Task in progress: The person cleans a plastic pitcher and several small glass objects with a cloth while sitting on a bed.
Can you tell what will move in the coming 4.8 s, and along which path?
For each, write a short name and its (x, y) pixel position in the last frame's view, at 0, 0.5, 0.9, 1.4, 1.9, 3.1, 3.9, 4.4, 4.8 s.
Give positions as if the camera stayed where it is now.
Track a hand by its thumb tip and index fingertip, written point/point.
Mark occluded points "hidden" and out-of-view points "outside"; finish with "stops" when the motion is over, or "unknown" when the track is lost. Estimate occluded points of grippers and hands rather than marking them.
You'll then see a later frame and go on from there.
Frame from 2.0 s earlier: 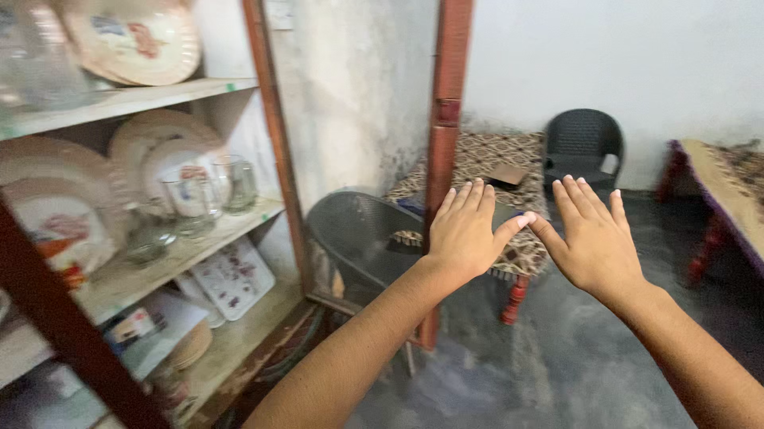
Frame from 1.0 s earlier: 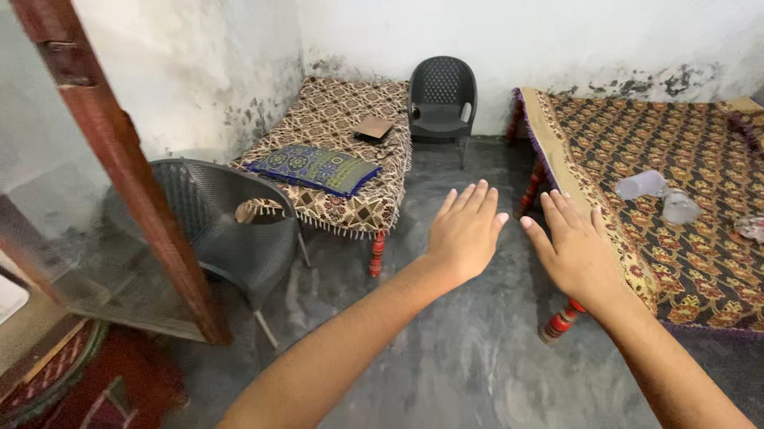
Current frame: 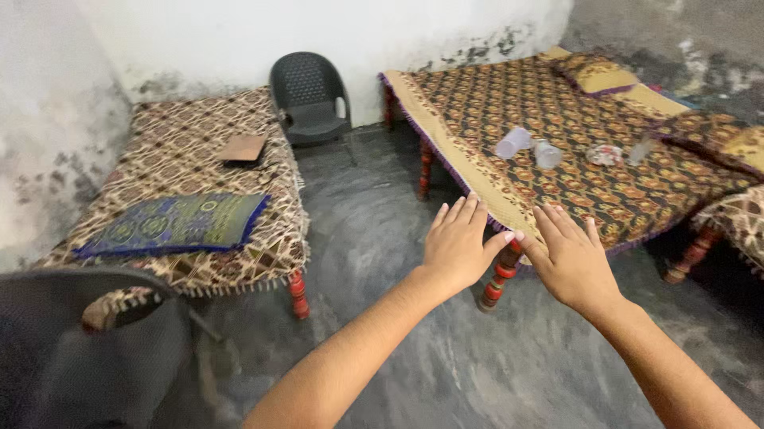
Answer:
left hand: (510, 235)/(479, 198) (537, 212)/(514, 174) (574, 174)/(546, 146) (622, 150)/(586, 126) (615, 148)/(579, 130) (615, 115)/(591, 102) (658, 115)/(631, 105) (636, 109)/(610, 105) (623, 98)/(599, 98)
right hand: (522, 239)/(540, 207) (551, 222)/(571, 193) (585, 184)/(602, 159) (623, 160)/(632, 140) (615, 156)/(624, 138) (616, 126)/(624, 114) (655, 118)/(659, 106) (633, 108)/(637, 98) (622, 105)/(625, 94)

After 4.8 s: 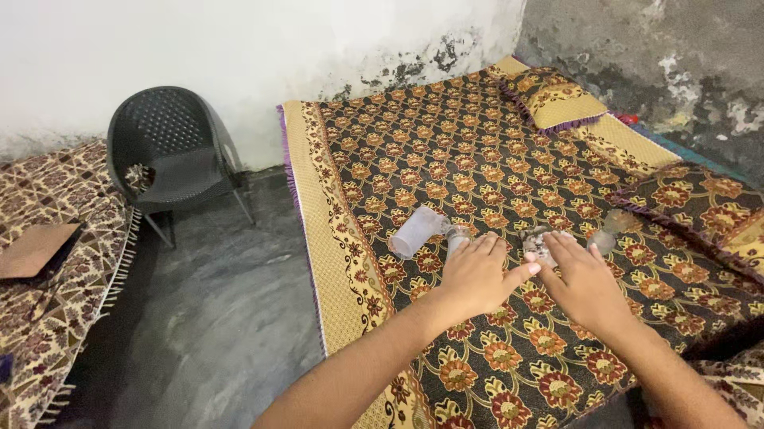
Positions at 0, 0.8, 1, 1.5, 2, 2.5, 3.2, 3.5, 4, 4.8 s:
left hand: (534, 270)/(498, 239) (598, 223)/(549, 205) (610, 215)/(560, 199) (616, 205)/(564, 199) (575, 182)/(532, 177) (561, 170)/(521, 174) (566, 153)/(530, 158) (565, 149)/(537, 157) (538, 178)/(505, 182) (507, 209)/(486, 211)
right hand: (540, 266)/(549, 234) (592, 214)/(597, 189) (606, 202)/(609, 183) (606, 198)/(605, 179) (572, 180)/(573, 162) (559, 173)/(559, 157) (572, 153)/(562, 142) (567, 159)/(554, 149) (537, 183)/(528, 170) (507, 212)/(502, 202)

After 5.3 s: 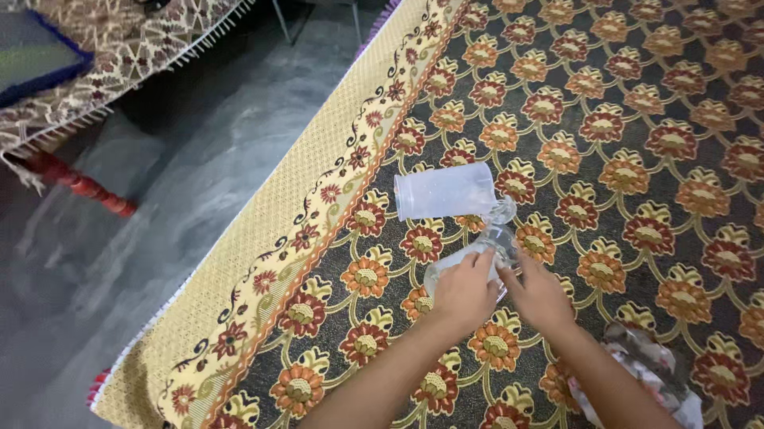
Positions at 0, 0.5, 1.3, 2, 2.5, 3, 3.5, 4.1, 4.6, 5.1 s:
clear textured pitcher with handle: (466, 271) (466, 271) (460, 281) (552, 297) (568, 302) (562, 298) (565, 303) (541, 300) (502, 315) (502, 319)
floral cloth: (639, 374) (639, 374) (639, 374) (639, 374) (639, 374) (639, 374) (615, 377) (590, 341) (546, 310) (557, 313)
left hand: (492, 286)/(488, 250) (495, 284)/(491, 251) (497, 275)/(490, 259) (544, 306)/(541, 291) (554, 311)/(552, 292) (561, 318)/(561, 314) (581, 330)/(584, 323) (545, 316)/(545, 307) (501, 295)/(493, 289) (500, 295)/(483, 284)
right hand: (503, 268)/(520, 252) (493, 263)/(507, 247) (497, 263)/(496, 262) (551, 308)/(553, 300) (572, 322)/(583, 304) (589, 341)/(621, 286) (595, 389)/(587, 349) (597, 316)/(606, 306) (511, 285)/(510, 271) (524, 288)/(538, 279)

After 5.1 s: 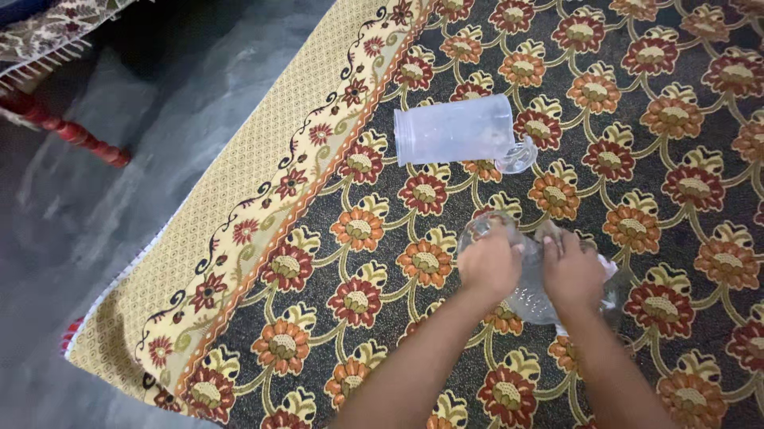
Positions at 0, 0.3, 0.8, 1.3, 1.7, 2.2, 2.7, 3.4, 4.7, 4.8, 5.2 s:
floral cloth: (585, 268) (584, 268) (571, 271) (548, 236) (549, 241) (574, 255) (576, 264) (588, 265) (568, 264) (568, 263) (577, 266)
left hand: (520, 246)/(500, 233) (510, 242)/(494, 234) (506, 248)/(482, 228) (495, 252)/(482, 233) (504, 245)/(483, 237) (522, 240)/(499, 237) (529, 237)/(500, 224) (536, 249)/(496, 229) (548, 248)/(514, 271) (544, 239)/(516, 278) (548, 259)/(519, 250)
right hand: (548, 241)/(564, 232) (529, 243)/(535, 228) (549, 239)/(564, 229) (496, 197)/(501, 207) (536, 240)/(551, 230) (541, 251)/(562, 236) (560, 280)/(583, 254) (524, 259)/(560, 237) (544, 256)/(544, 241) (542, 263)/(559, 243) (558, 272)/(584, 250)

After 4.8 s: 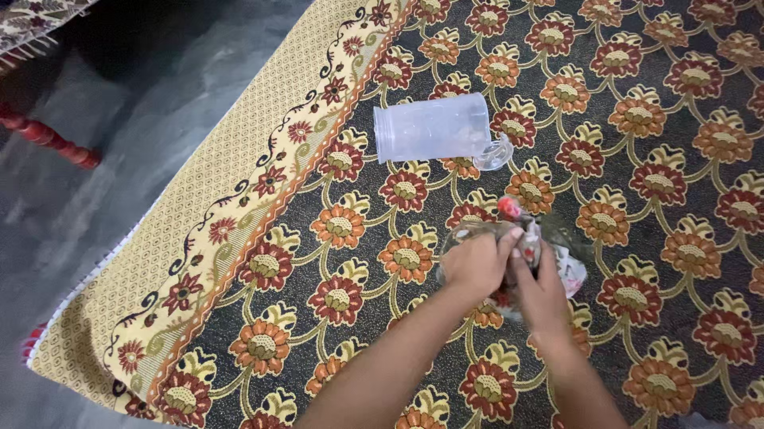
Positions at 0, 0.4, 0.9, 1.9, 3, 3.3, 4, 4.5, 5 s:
clear textured pitcher with handle: (495, 267) (497, 268) (489, 271) (599, 80) (727, 125) (755, 5) outside hidden outside
floral cloth: (540, 250) (548, 256) (546, 253) outside hidden hidden outside outside outside
left hand: (519, 232)/(493, 271) (523, 251)/(496, 245) (507, 267)/(490, 280) (512, 33)/(573, 78) (576, 4)/(690, 53) outside outside unknown
right hand: (517, 256)/(533, 237) (533, 264)/(556, 243) (536, 256)/(554, 242) outside unknown

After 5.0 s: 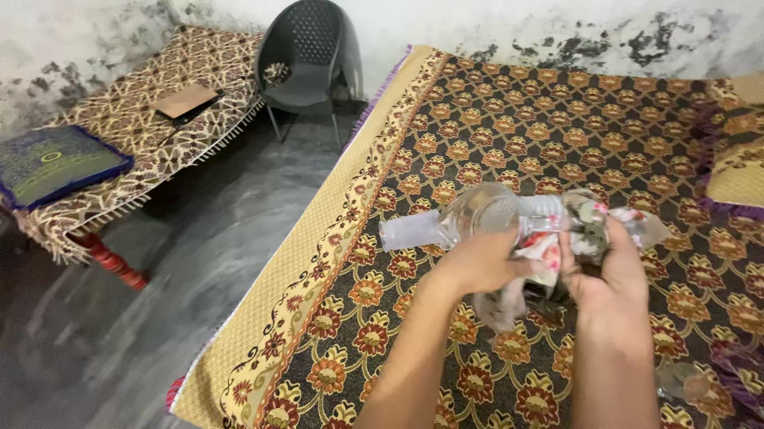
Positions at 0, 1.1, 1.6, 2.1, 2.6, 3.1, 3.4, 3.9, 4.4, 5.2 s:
clear textured pitcher with handle: (501, 220) (516, 243) (505, 255) (513, 255) (522, 239) (542, 222) (544, 210) (521, 212) (491, 213) (516, 265)
floral cloth: (563, 248) (590, 236) (551, 228) (575, 231) (586, 238) (597, 257) (589, 248) (545, 249) (537, 227) (581, 218)
left hand: (546, 269)/(519, 243) (482, 206)/(514, 249) (466, 206)/(480, 246) (476, 206)/(512, 244) (439, 210)/(481, 231) (475, 214)/(494, 221) (487, 211)/(501, 218) (517, 214)/(516, 213) (505, 223)/(496, 217) (509, 242)/(503, 251)
right hand: (601, 214)/(593, 210) (600, 212)/(624, 160) (496, 245)/(496, 214) (522, 224)/(540, 194) (589, 190)/(581, 194) (599, 204)/(567, 204) (613, 219)/(570, 198) (556, 242)/(533, 239) (520, 245)/(521, 234) (578, 183)/(568, 183)

